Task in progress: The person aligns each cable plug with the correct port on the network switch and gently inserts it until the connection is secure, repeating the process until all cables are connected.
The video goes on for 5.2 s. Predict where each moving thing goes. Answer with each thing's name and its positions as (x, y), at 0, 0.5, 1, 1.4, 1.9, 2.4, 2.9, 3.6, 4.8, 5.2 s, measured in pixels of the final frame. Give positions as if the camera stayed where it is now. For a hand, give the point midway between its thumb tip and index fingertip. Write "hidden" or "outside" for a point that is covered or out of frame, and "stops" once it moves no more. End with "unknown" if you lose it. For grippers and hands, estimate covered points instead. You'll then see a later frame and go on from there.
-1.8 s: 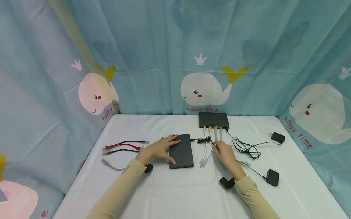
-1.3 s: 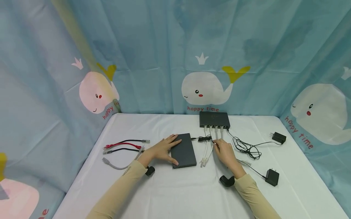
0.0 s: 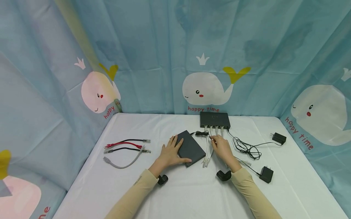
gray ethernet cable: (125, 167) (125, 167) (125, 167) (125, 167) (125, 167) (125, 167) (121, 168) (120, 165) (132, 169) (140, 171)
black power adapter with cord: (266, 175) (260, 172) stops
left hand: (183, 150) (186, 148) (187, 147) (183, 146) (174, 148) (157, 146) (139, 146) (136, 145) (157, 155) (169, 160)
right hand: (208, 140) (203, 140) (201, 144) (200, 146) (194, 151) (192, 154) unknown

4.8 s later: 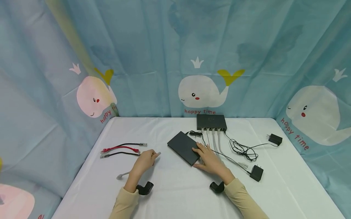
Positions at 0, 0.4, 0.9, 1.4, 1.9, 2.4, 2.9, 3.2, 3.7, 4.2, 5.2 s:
gray ethernet cable: (128, 173) (136, 175) (144, 178) (150, 179) (153, 180) (153, 180) (171, 180) stops
left hand: (153, 158) (165, 164) (175, 168) (181, 170) (184, 170) (185, 168) (186, 166) (187, 164) (187, 165) (188, 164) (159, 151)

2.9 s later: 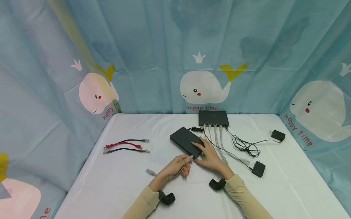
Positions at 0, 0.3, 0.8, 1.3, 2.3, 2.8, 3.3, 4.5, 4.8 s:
black ethernet cable: (126, 148) (126, 148) (126, 148) (126, 148) (126, 148) (126, 148) (125, 149) (127, 166) (154, 149)
left hand: (188, 162) (189, 160) (189, 161) (190, 161) (161, 148) (147, 148) (143, 153) (153, 150) (157, 147)

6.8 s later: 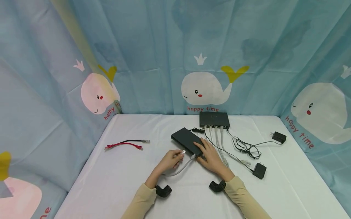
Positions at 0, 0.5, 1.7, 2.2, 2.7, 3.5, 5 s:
black ethernet cable: (179, 155) hidden (168, 167) (169, 165) (170, 166) (172, 167) (168, 165)
left hand: (181, 155) (183, 154) (183, 155) (183, 153) (184, 153) (184, 152) (178, 146)

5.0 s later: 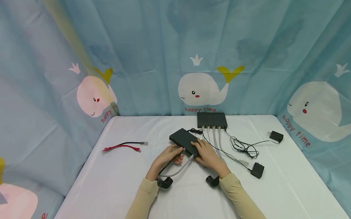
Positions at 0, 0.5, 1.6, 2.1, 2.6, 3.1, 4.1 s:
red ethernet cable: (122, 145) (122, 145) (122, 145) (121, 146) (117, 153) (119, 164) (156, 145)
left hand: (176, 147) (171, 148) (139, 145) (133, 149) (134, 150) (137, 146) (154, 147)

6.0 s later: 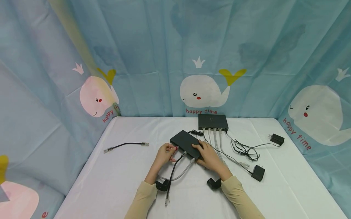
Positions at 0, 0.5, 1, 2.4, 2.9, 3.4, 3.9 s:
red ethernet cable: (176, 148) (176, 153) (176, 152) (176, 152) (176, 152) (164, 162) (164, 162)
left hand: (172, 149) (171, 146) (170, 144) (171, 142) (171, 142) (169, 143) (161, 144)

